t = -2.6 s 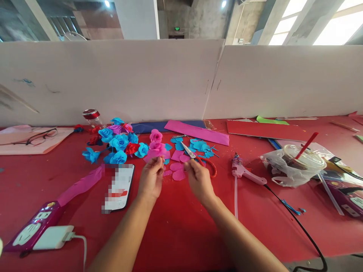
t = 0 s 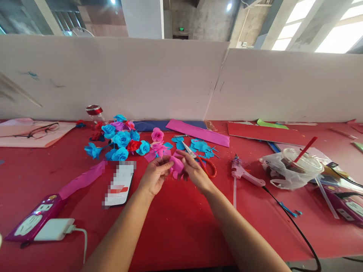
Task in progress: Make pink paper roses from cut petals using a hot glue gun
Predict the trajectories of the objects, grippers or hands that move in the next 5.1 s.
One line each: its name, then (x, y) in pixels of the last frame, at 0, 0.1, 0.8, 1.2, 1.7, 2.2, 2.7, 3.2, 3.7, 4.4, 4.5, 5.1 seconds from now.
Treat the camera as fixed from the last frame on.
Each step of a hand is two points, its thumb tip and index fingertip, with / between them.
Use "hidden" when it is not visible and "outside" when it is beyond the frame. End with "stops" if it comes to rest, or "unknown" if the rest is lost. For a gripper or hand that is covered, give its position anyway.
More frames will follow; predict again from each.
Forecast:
pink paper rose on a thin stem: (159, 150) (158, 148) (166, 150) (168, 154) (168, 156) (169, 157) (173, 160) (175, 160) (175, 160) (173, 159) (173, 159) (169, 156)
pink paper petal: (177, 165) (177, 164) (181, 157) (188, 156) stops
left hand: (174, 162)/(172, 159) (173, 161)/(169, 159) (176, 161)/(175, 158) (172, 159)/(174, 156) (176, 162)/(176, 158) (179, 161)/(180, 160) (180, 166)/(182, 164) (178, 166)/(180, 162) (175, 166)/(180, 166) (177, 165)/(180, 164) (176, 165)/(179, 164) (176, 162)/(177, 159)
right hand: (180, 162)/(176, 163) (178, 165)/(178, 171) (181, 163)/(181, 163) (191, 155)/(192, 156) (193, 155)/(191, 155) (191, 155)/(186, 160) (186, 159)/(179, 161) (189, 158)/(183, 163) (192, 158)/(187, 163) (189, 160)/(184, 163) (188, 160)/(184, 163) (192, 158)/(187, 160)

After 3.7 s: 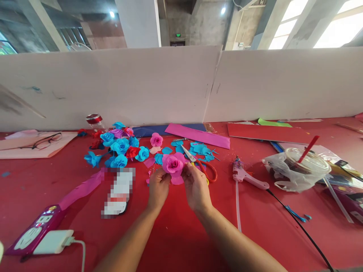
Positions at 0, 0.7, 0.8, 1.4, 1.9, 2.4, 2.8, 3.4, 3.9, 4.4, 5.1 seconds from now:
pink paper rose on a thin stem: (173, 165) (171, 165) (171, 165) (166, 162) (170, 165) (169, 164) (169, 165) (169, 169) (170, 171) (170, 168) (168, 167)
left hand: (173, 171)/(178, 171) (175, 171)/(178, 169) (174, 170)/(178, 170) (173, 167)/(175, 165) (175, 171)/(177, 172) (173, 170)/(175, 175) (173, 171)/(175, 174) (172, 172)/(171, 180) (170, 172)/(169, 181) (171, 172)/(172, 179) (171, 172)/(169, 181)
right hand: (189, 163)/(184, 169) (186, 165)/(180, 168) (185, 166)/(181, 168) (189, 163)/(184, 165) (185, 166)/(178, 171) (186, 164)/(181, 171) (183, 168)/(178, 173) (189, 161)/(183, 164) (185, 164)/(179, 166) (184, 165)/(178, 167) (189, 162)/(183, 161)

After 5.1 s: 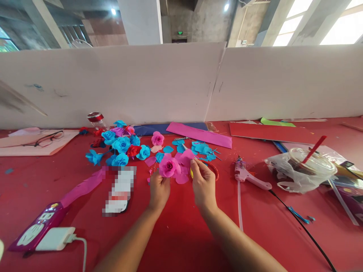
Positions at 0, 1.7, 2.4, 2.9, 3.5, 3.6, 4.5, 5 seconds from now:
pink paper rose on a thin stem: (169, 166) (163, 158) (162, 157) (169, 161) (179, 164) (178, 164) (180, 174) (179, 175)
pink paper petal: (186, 159) (184, 159) (175, 177) (180, 180) (184, 190) (183, 192) stops
pink hot glue gun: (248, 176) (248, 176) (248, 176) (248, 176) (245, 173) (245, 174) (202, 203) (200, 202)
left hand: (172, 171)/(170, 180) (170, 165)/(171, 166) (171, 165)/(170, 166) (179, 176)/(175, 173) (184, 188)/(178, 184) (184, 189)/(178, 186) (181, 189)/(179, 186) (181, 192)/(179, 188)
right hand: (190, 162)/(184, 161) (191, 162)/(188, 165) (180, 174)/(175, 175) (181, 173)/(177, 175) (251, 182)/(243, 173) (248, 181)/(244, 171) (199, 209)/(189, 201) (197, 209)/(187, 196)

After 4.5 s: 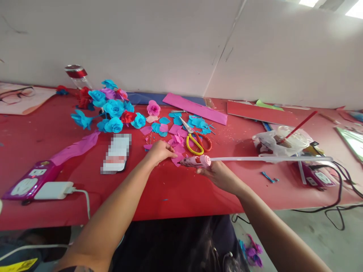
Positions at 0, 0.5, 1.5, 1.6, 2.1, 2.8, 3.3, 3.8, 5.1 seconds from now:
pink paper rose on a thin stem: (176, 143) (176, 143) (176, 144) (176, 143) (177, 144) (177, 144) (177, 143) (177, 143) (177, 130)
pink hot glue gun: (200, 162) (198, 161) (203, 157) (203, 157) (205, 158) (210, 160) (201, 161) (205, 159) (238, 146)
left hand: (177, 156)/(174, 154) (177, 158)/(175, 155) (175, 159)/(174, 155) (175, 160)/(174, 155) (175, 159)/(174, 155) (175, 159)/(174, 155) (175, 160)/(174, 155) (175, 159)/(174, 155) (178, 143)/(177, 142)
right hand: (195, 169)/(186, 163) (193, 169)/(184, 159) (198, 163)/(189, 156) (198, 164)/(189, 156) (199, 164)/(195, 159) (204, 167)/(198, 165) (195, 170)/(188, 163) (200, 166)/(193, 159) (178, 142)/(181, 149)

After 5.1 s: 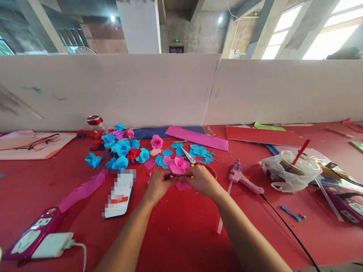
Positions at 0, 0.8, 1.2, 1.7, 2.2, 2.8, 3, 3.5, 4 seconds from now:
pink paper rose on a thin stem: (179, 165) (166, 157) (167, 156) (170, 157) (168, 158) (168, 158) (165, 157) (172, 158) (178, 162)
left hand: (181, 178)/(180, 176) (170, 164)/(172, 165) (171, 164)/(173, 165) (172, 165)/(172, 169) (171, 165)/(170, 167) (171, 166)/(172, 166) (168, 163)/(170, 166) (177, 166)/(177, 169) (183, 170)/(182, 174)
right hand: (180, 178)/(184, 185) (198, 155)/(195, 158) (195, 158)/(194, 160) (193, 159)/(193, 161) (195, 158)/(194, 161) (196, 158)/(196, 160) (197, 157)/(196, 160) (195, 158)/(193, 162) (191, 159)/(189, 163)

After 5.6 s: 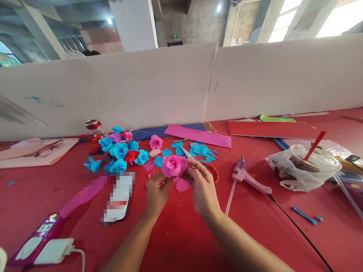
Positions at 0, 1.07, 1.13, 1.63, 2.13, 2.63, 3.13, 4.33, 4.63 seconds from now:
left hand: (174, 174)/(177, 178) (174, 179)/(174, 177) (174, 179)/(175, 176) (173, 178)/(172, 183) (174, 178)/(176, 179) (174, 173)/(175, 170) (177, 175)/(179, 173) (176, 173)/(180, 171) (166, 169)/(170, 169)
right hand: (188, 166)/(184, 161) (176, 176)/(183, 161) (175, 177)/(184, 162) (175, 176)/(178, 172) (173, 177)/(178, 172) (176, 181)/(166, 174) (175, 171)/(178, 170) (177, 169)/(176, 171) (177, 170)/(177, 168)

